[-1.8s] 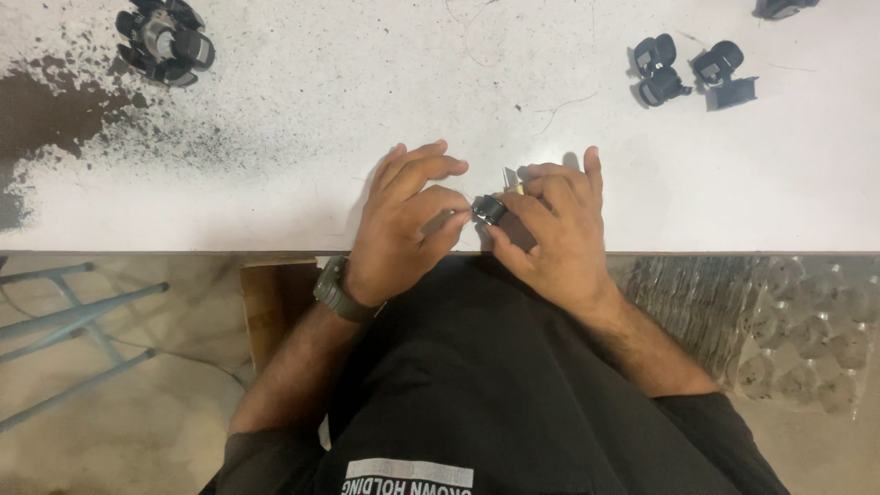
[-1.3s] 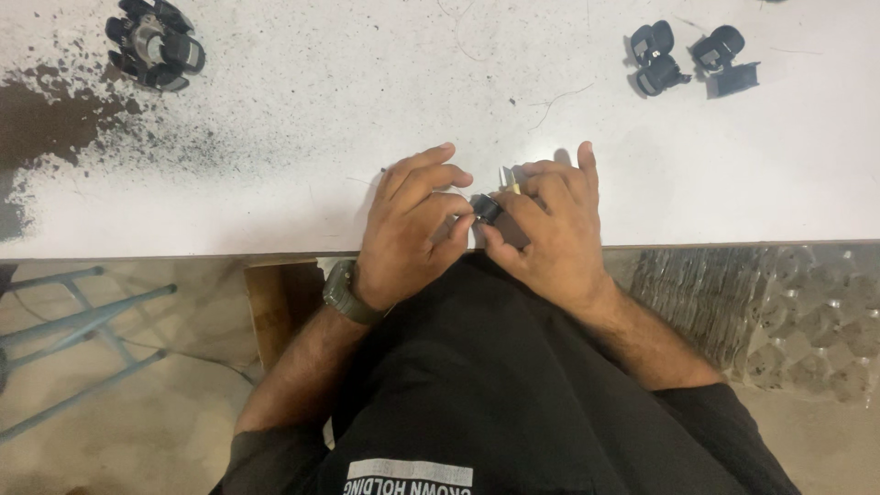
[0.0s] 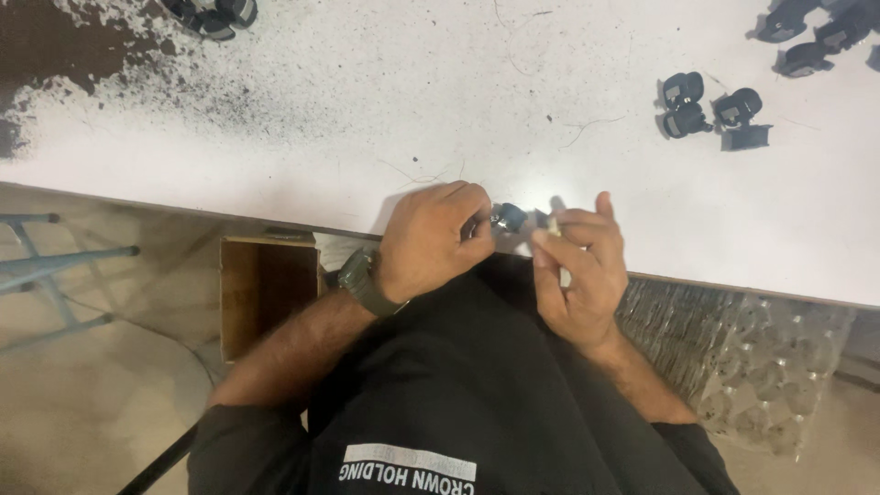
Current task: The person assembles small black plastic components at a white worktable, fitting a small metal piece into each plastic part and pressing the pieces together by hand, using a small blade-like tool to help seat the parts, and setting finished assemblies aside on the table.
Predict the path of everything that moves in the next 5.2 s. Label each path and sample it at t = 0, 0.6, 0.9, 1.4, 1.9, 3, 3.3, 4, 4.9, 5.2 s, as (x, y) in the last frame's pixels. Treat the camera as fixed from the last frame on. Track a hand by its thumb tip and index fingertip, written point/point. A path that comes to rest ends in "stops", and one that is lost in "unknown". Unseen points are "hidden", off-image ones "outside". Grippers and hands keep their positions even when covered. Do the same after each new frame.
small blade with taped handle: (546, 223) (531, 254) (644, 203) (745, 7) (687, 50) (567, 198) (567, 210) (534, 226) stops
small black plastic bobbin: (507, 217) (515, 223) (589, 180) hidden hidden hidden hidden hidden hidden hidden
handful of black plastic bobbins: (712, 113) (712, 113) (712, 113) outside (772, 17) hidden hidden hidden hidden hidden
black stator core with metal hub: (209, 11) (209, 11) (209, 11) (209, 11) (209, 11) (501, 197) (516, 198) (508, 210) stops
left hand: (486, 224)/(479, 219) (496, 234)/(488, 229) (534, 227)/(528, 219) (550, 176)/(539, 96) (425, 280)/(426, 227) (528, 234)/(495, 157) (510, 225)/(522, 201) (500, 216)/(499, 200) (511, 215)/(506, 205) (503, 212)/(496, 204)
right hand: (531, 243)/(536, 231) (521, 253)/(526, 244) (637, 199)/(666, 179) (736, 9)/outside (678, 61)/(691, 48) (565, 208)/(574, 209) (560, 216)/(574, 220) (530, 229)/(546, 225) (528, 228)/(542, 216) (529, 228)/(543, 216)

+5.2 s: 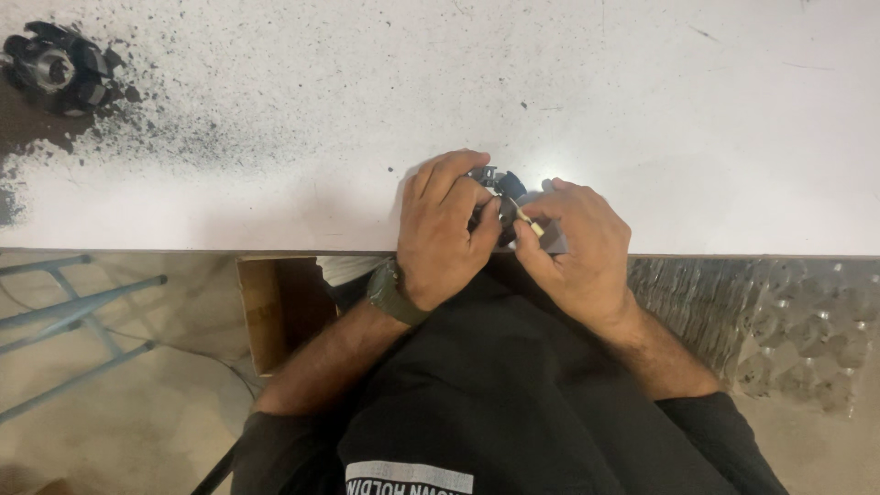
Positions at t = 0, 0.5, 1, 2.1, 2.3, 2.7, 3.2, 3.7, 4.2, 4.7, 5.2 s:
small blade with taped handle: (528, 220) (522, 221) (522, 220) (523, 204) (521, 205) (522, 204) (514, 226) (508, 223) (545, 195) (645, 148) (620, 175)
black stator core with metal hub: (492, 206) (490, 202) (491, 201) (483, 212) (482, 211) (484, 212) (487, 217) (488, 216) (516, 194) (716, 80) (716, 80)
black stator core with metal hub: (58, 69) (58, 69) (58, 69) (58, 69) (58, 69) (58, 69) (58, 69) (58, 69) (58, 69) (158, 74) (486, 189)
left hand: (492, 208)/(483, 201) (489, 209)/(480, 202) (489, 206)/(480, 202) (470, 190)/(470, 178) (472, 197)/(473, 176) (472, 216)/(480, 199) (469, 200)/(470, 189) (477, 220)/(472, 198) (393, 185)/(393, 184) (220, 117)/(59, 19) (503, 233)/(481, 134)
right hand: (520, 222)/(532, 208) (516, 225)/(527, 214) (517, 219)/(525, 211) (517, 205)/(531, 200) (516, 207)/(530, 200) (516, 206)/(527, 199) (503, 221)/(512, 215) (499, 224)/(510, 218) (536, 188)/(542, 184) (644, 157)/(667, 155) (620, 186)/(643, 173)

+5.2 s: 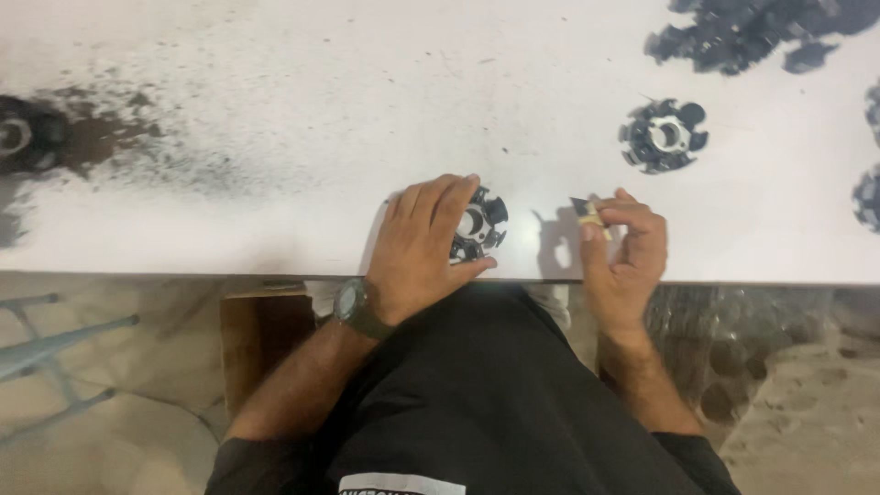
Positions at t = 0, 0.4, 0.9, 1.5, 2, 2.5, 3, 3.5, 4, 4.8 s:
small blade with taped handle: (588, 214) (544, 229) (521, 230) (523, 252) (518, 253) (521, 254) (520, 255) (517, 255) (528, 244) (525, 241)
black stator core with metal hub: (472, 224) (486, 237) (478, 236) (485, 239) (488, 240) (491, 241) (489, 239) (491, 237) (485, 243) (481, 248)
left hand: (487, 266)/(467, 175) (497, 280)/(471, 212) (440, 246)/(424, 243) (485, 240)/(478, 225) (482, 240)/(481, 229) (494, 241)/(485, 236) (485, 239)/(482, 231) (484, 236)/(481, 230) (483, 241)/(473, 218) (461, 241)/(469, 232)
right hand: (589, 223)/(608, 212) (540, 235)/(554, 224) (513, 233)/(523, 221) (512, 252)/(524, 240) (512, 254)/(520, 243) (511, 254)/(520, 243) (510, 255)/(523, 244) (510, 251)/(516, 244) (518, 240)/(530, 229) (511, 240)/(520, 229)

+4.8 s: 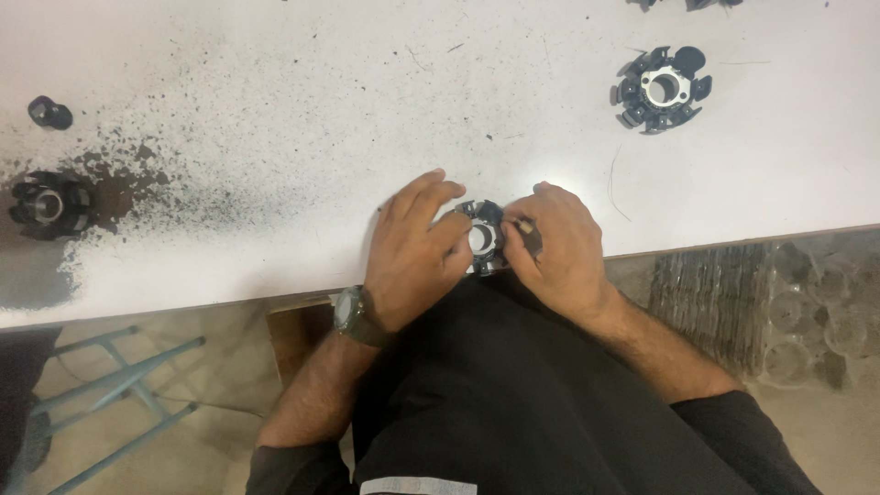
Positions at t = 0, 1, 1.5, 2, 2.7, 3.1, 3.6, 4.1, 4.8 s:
small blade with taped handle: (521, 224) (510, 246) (511, 244) (512, 248) (575, 194) (667, 134) (664, 143) (557, 219) (497, 224)
black stator core with metal hub: (477, 238) (484, 241) (485, 241) (484, 243) (551, 198) (642, 145) (636, 152) (625, 160) (625, 160)
black stator core with metal hub: (50, 205) (50, 205) (50, 205) (50, 205) (50, 205) (95, 190) (348, 198) (456, 242) (450, 239)
left hand: (457, 233)/(462, 224) (468, 230)/(462, 218) (466, 230)/(461, 220) (458, 236)/(455, 218) (324, 191)/(295, 176) (120, 177)/(21, 164) (393, 210)/(325, 131) (493, 287)/(454, 220) (468, 249)/(449, 228)
right hand: (508, 225)/(513, 213) (503, 243)/(505, 234) (502, 240)/(505, 229) (502, 242)/(504, 233) (566, 195)/(574, 184) (670, 157)/(677, 149) (663, 158)/(674, 149) (557, 230)/(574, 217) (486, 225)/(488, 210)

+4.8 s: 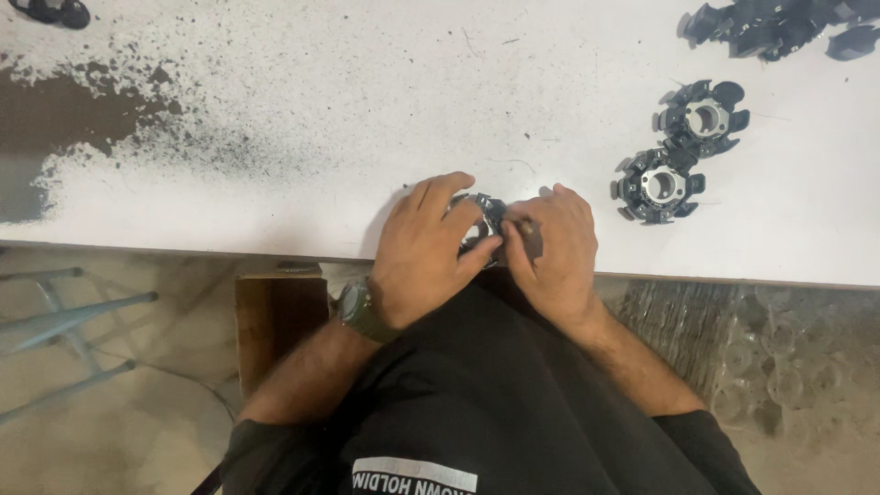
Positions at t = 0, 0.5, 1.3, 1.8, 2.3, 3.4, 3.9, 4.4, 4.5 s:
small blade with taped handle: (523, 226) (519, 248) (514, 244) (508, 247) (533, 231) (525, 233) stops
left hand: (490, 244)/(475, 220) (484, 237)/(476, 224) (484, 230)/(475, 225) (477, 229)/(473, 222) (462, 223)/(450, 202) (484, 229)/(468, 204) (429, 203)/(409, 168) (463, 224)/(467, 215) (472, 228)/(476, 215)
right hand: (510, 224)/(518, 210) (510, 248)/(517, 234) (506, 244)/(511, 231) (503, 246)/(505, 232) (525, 232)/(534, 221) (513, 229)/(517, 219) stops

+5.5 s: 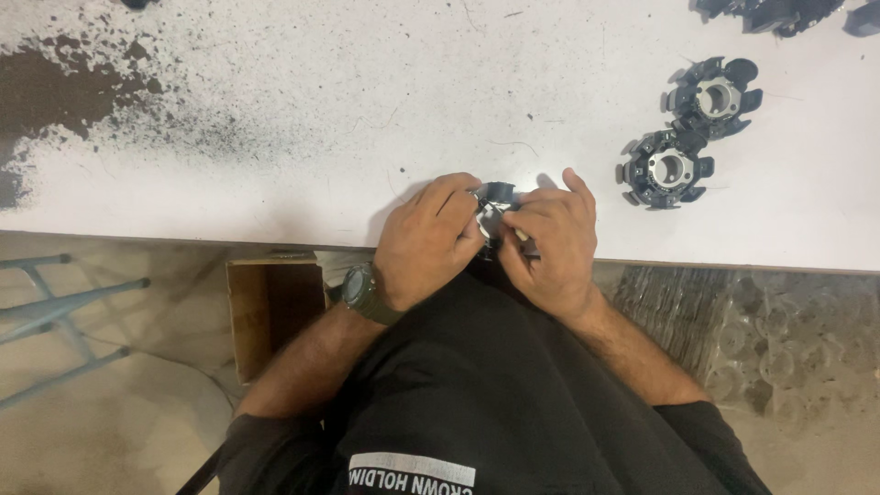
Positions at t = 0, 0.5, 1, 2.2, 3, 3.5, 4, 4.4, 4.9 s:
small blade with taped handle: (516, 231) (513, 229) (795, 201) (802, 180) outside outside outside (762, 90) (434, 259)
black stator core with metal hub: (667, 169) (667, 169) (684, 186) hidden hidden hidden hidden hidden hidden
black stator core with metal hub: (491, 220) (493, 219) (671, 165) hidden hidden hidden hidden hidden hidden
pile of black plastic bobbins: (767, 14) (767, 14) (767, 14) (767, 14) (767, 14) (767, 14) outside outside hidden
left hand: (471, 214)/(473, 199) (470, 210)/(470, 192) (665, 233)/(706, 138) (669, 107)/(695, 36) (622, 119)/(644, 80) (670, 109)/(701, 15) outside (511, 267)/(541, 197) outside
right hand: (505, 226)/(511, 217) (508, 225)/(510, 214) (788, 210)/(816, 208) (805, 183)/(826, 177) outside outside outside (756, 105)/(763, 92) (445, 263)/(435, 250)

